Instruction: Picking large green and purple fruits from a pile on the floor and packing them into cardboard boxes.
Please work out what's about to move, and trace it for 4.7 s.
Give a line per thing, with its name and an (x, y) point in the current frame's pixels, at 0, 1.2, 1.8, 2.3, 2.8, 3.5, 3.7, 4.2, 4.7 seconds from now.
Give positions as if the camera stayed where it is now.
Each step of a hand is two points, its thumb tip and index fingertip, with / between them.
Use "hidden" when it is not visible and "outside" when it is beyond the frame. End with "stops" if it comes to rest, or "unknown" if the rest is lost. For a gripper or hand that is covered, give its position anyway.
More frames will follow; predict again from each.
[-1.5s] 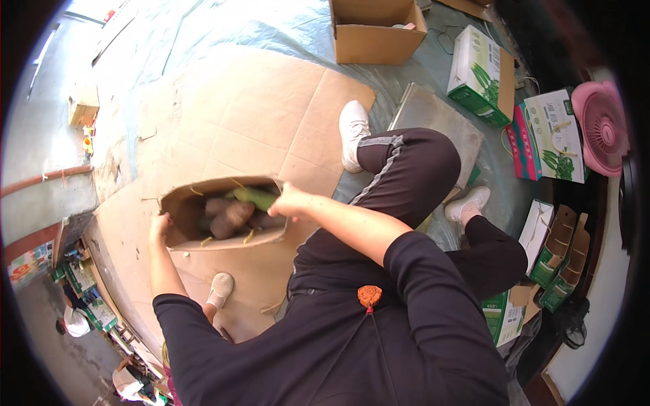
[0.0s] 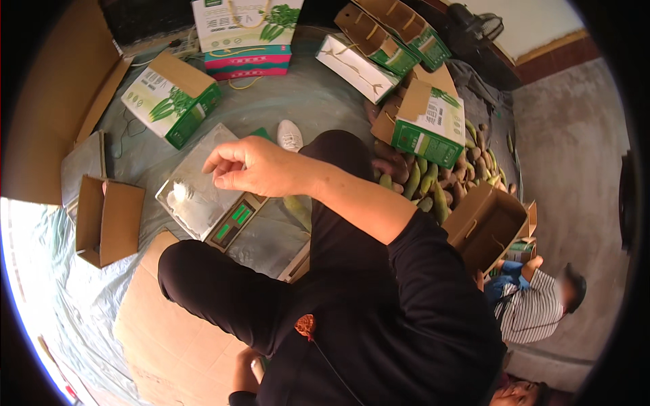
cardboard box with yellow handles: (483, 227) (445, 246) (463, 103) (270, 35) (224, 131) (202, 171) (200, 177) (204, 178) (205, 179)
green and white printed box: (427, 120) (427, 120) (427, 120) (427, 120) (427, 120) (427, 120) (432, 115) (426, 121) (419, 134)
left hand: (227, 317)/(221, 315) (171, 303)/(168, 298) (112, 272)/(109, 257) (206, 209)/(190, 164) (203, 205)/(193, 179) (206, 226)/(204, 217) (201, 233)/(200, 223) (202, 235)/(202, 224) (197, 238)/(200, 228)
right hand: (219, 186)/(213, 175) (480, 201)/(482, 189) (542, 77)/(536, 55) outside (269, 72)/(257, 68) (338, 116)/(338, 104) (382, 120)/(380, 115) (396, 137)/(396, 136) (420, 117)/(421, 109)

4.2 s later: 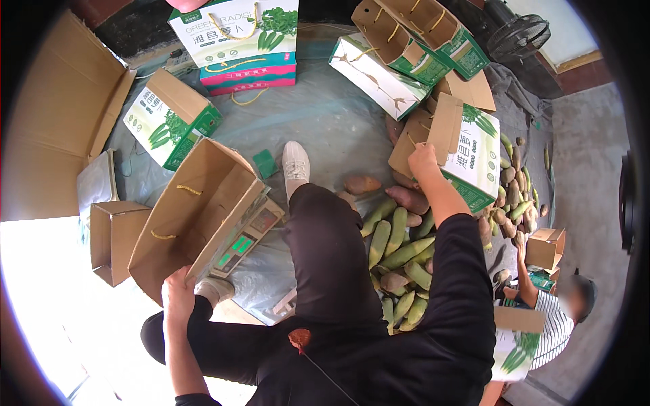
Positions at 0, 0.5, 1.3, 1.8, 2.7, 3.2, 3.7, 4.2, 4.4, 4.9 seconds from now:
cardboard box with yellow handles: (198, 218) (194, 226) (196, 235) (199, 237) (199, 238) (196, 221) stops
green and white printed box: (454, 150) (435, 188) (100, 115) (125, 112) (142, 112) (149, 127) stops
thick green radish: (417, 275) (417, 275) (417, 275) (417, 275) (417, 275) (417, 275) (417, 275) (416, 268) (415, 265) (413, 256)
left hand: (193, 282)/(193, 271) (188, 286)/(191, 275) (196, 293)/(200, 282) (196, 299)/(204, 286) (191, 299)/(199, 286) (188, 279)/(193, 271) (186, 280)/(182, 258) (182, 280)/(178, 262) (188, 275)/(181, 262) (187, 275)/(185, 265)
right hand: (417, 165)/(418, 163) (441, 159)/(443, 149) outside (149, 70)/(167, 39) (190, 103)/(196, 91) (274, 110)/(274, 102) (364, 251)/(367, 246) (410, 269)/(410, 259) (414, 269)/(415, 258) (415, 252)/(421, 238)

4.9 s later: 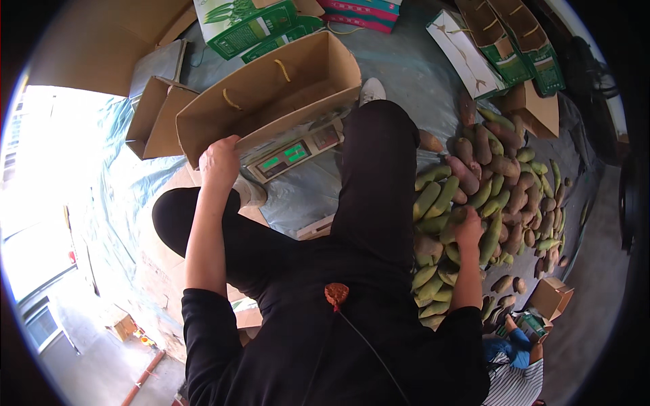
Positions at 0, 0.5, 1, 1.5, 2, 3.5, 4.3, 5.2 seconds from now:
thick green radish: (454, 223) (408, 35) (286, 94) hidden hidden hidden hidden hidden
purple radish: (427, 250) (427, 250) (427, 250) (427, 250) (438, 249) (248, 90) hidden hidden
green radish: (431, 224) (431, 224) (431, 224) (431, 224) (431, 224) (431, 224) (431, 224) (443, 186)
right hand: (455, 222)/(465, 210) (445, 46)/(469, 19) (288, 83)/(306, 65) (418, 77)/(424, 63) (418, 233)/(420, 228) (272, 108)/(264, 81) (428, 125)/(433, 111) (428, 192)/(447, 192)

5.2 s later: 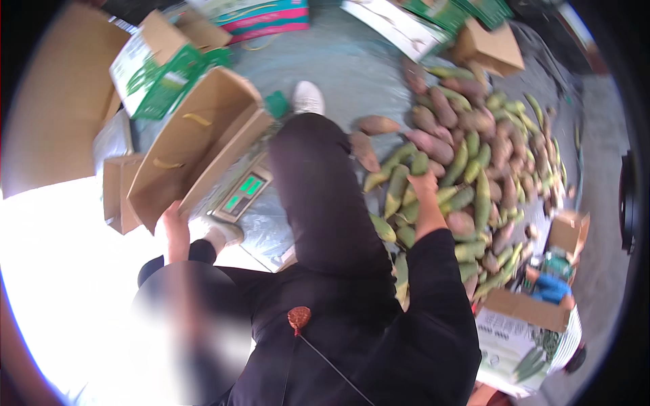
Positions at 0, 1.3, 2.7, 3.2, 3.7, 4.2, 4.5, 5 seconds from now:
green radish: (419, 164) (138, 148) (208, 160) stops
purple radish: (364, 150) (364, 150) (364, 150) (364, 150) (364, 131) (292, 5) (210, 97) (229, 109)
left hand: (186, 212)/(183, 203) (194, 211)/(196, 205) (188, 208)/(185, 199) (193, 212)/(194, 205) (185, 221)/(187, 213) (194, 208)/(195, 201) (193, 206)/(194, 197) (194, 206)/(190, 197)
right hand: (405, 176)/(427, 169) (158, 163)/(139, 130) (385, 181)/(392, 176) (371, 157)/(387, 142) (359, 151)/(368, 140) (282, 5)/outside (183, 102)/(213, 88) (191, 111)/(203, 85)

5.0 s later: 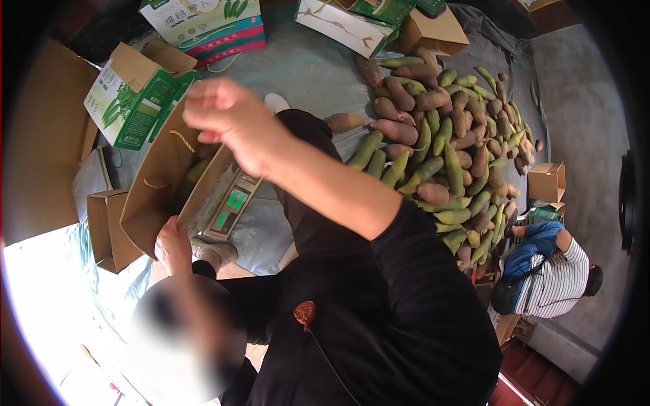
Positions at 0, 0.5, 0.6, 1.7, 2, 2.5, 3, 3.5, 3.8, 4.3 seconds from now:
cardboard box with yellow handles: (181, 178) (183, 168) (190, 163) (185, 166) (184, 166) (181, 173) (184, 165) (194, 160) (187, 164) (186, 167)
purple radish: (204, 127) (218, 135) stops
long green radish: (395, 170) (395, 170) (395, 170) (374, 165) (369, 135) (228, 67) (193, 181) stops
left hand: (184, 226)/(179, 218) (180, 230)/(174, 221) (183, 226)/(177, 216) (185, 228)/(185, 221) (187, 225)/(187, 219) (182, 225)/(167, 206) (185, 221)/(152, 195) (192, 219)/(165, 192) (189, 224)/(159, 199) (189, 226)/(164, 203)
right hand: (188, 112)/(192, 93) (387, 137)/(394, 131) (398, 149)/(410, 147) (378, 166)/(387, 157) (381, 129)/(390, 117) (234, 50)/(240, 30) (280, 79)/(278, 73) (368, 164)/(370, 159) (360, 172)/(362, 175) (365, 169)/(368, 171)

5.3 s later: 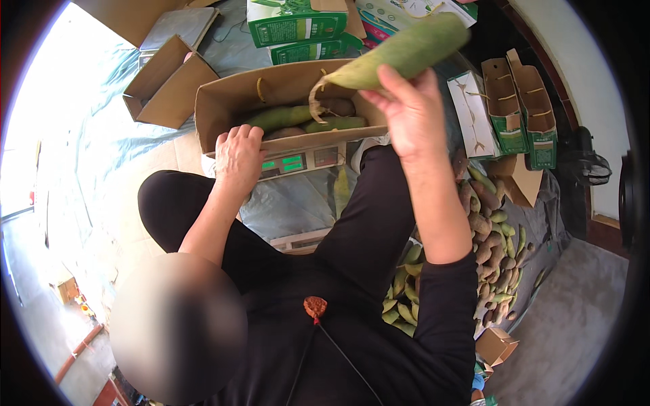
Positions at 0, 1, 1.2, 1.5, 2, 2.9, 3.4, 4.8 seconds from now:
cardboard box with yellow handles: (295, 105) (307, 106) (310, 106) (308, 101) (303, 104) (297, 107) (293, 111) (300, 110)
green radish with curled root: (398, 56) (325, 99) stops
green radish: (429, 207) (429, 207) (429, 207) (429, 207) (415, 195) (443, 104) (277, 117) (309, 125)
left hand: (263, 152)/(259, 139) (262, 148)/(257, 130) (266, 143)/(258, 129) (258, 145)/(252, 133) (265, 151)/(256, 138) (266, 150)/(261, 135) (263, 143)/(256, 128) (267, 138)/(261, 121)
right hand: (384, 69)/(399, 55) (438, 175)/(441, 171) (393, 203)/(397, 200) (386, 215)/(389, 219) (399, 204)/(398, 211) (438, 132)/(458, 110) (322, 117)/(312, 89) (377, 207)/(372, 202)

